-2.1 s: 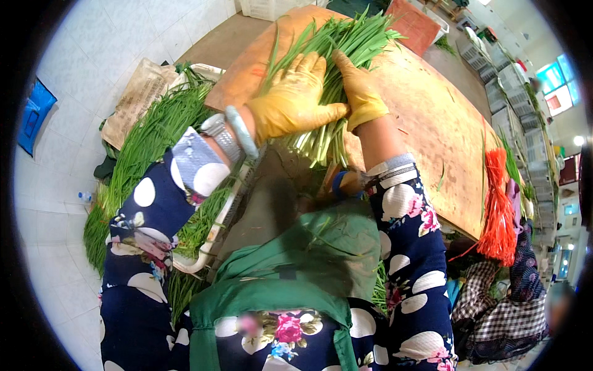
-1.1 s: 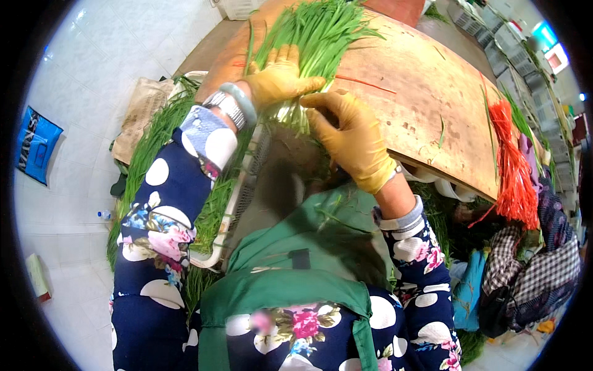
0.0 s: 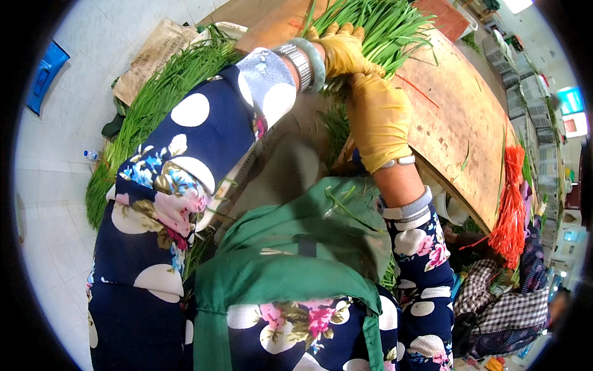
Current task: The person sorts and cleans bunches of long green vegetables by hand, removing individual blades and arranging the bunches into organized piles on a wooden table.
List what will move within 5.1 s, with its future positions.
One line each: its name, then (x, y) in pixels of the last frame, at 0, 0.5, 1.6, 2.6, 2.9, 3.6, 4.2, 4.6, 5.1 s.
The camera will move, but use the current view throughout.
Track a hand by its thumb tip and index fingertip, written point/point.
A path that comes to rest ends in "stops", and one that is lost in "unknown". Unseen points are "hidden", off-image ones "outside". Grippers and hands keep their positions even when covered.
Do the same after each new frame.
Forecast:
bunch of trimmed green chives with white stems: (371, 35) (371, 44) (369, 46) (361, 50) stops
bunch of long untrimmed green chives: hidden hidden hidden hidden hidden (252, 107) (243, 93) (220, 95) (201, 99)
left hand: (382, 78)/(357, 29) (386, 78)/(361, 28) (368, 80)/(346, 25) (183, 95)/(188, 81) (247, 111)/(233, 83) (273, 115)/(255, 77) (242, 89)/(238, 76) (219, 86)/(223, 77) (195, 93)/(204, 87)
right hand: (354, 95)/(357, 84) (334, 139)/(338, 132) (432, 165)/(433, 158) (396, 215)/(400, 215) (383, 193)/(380, 171) (375, 189)/(368, 181) (363, 180)/(357, 169) (290, 99)/(286, 95) (273, 109)/(275, 97)

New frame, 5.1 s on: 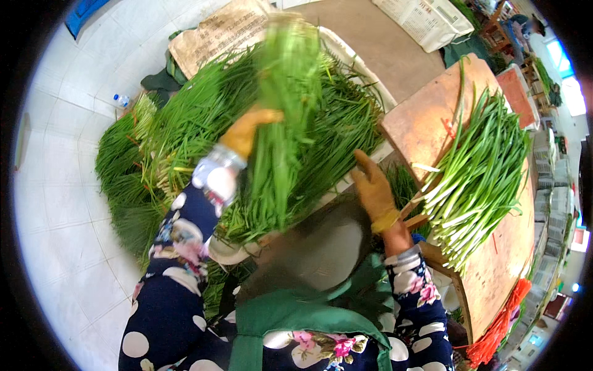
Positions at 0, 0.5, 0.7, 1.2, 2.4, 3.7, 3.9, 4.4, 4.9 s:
bunch of long untrimmed green chives: (283, 121) (156, 108) (111, 102) (483, 369) (534, 334) (550, 304) (543, 300) (537, 314) (513, 315)
left hand: (280, 113)/(291, 107) (110, 107)/(133, 70) (79, 155)/(102, 63) outside/(477, 360) unknown
right hand: (357, 173)/(361, 155) (283, 330)/(255, 296) (286, 340)/(242, 267) unknown

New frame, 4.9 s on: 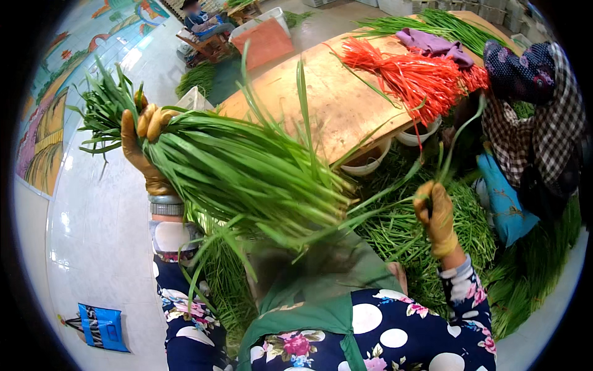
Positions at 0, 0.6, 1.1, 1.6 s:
bunch of long untrimmed green chives: (232, 172) (231, 183) (230, 197) (253, 189)
left hand: (120, 121)/(138, 93) (117, 129)/(136, 99) (103, 145)/(113, 112) (94, 165)/(99, 129)
right hand: (422, 191)/(409, 200) (329, 234)/(326, 229) (356, 200)/(339, 194) (347, 221)/(342, 220)

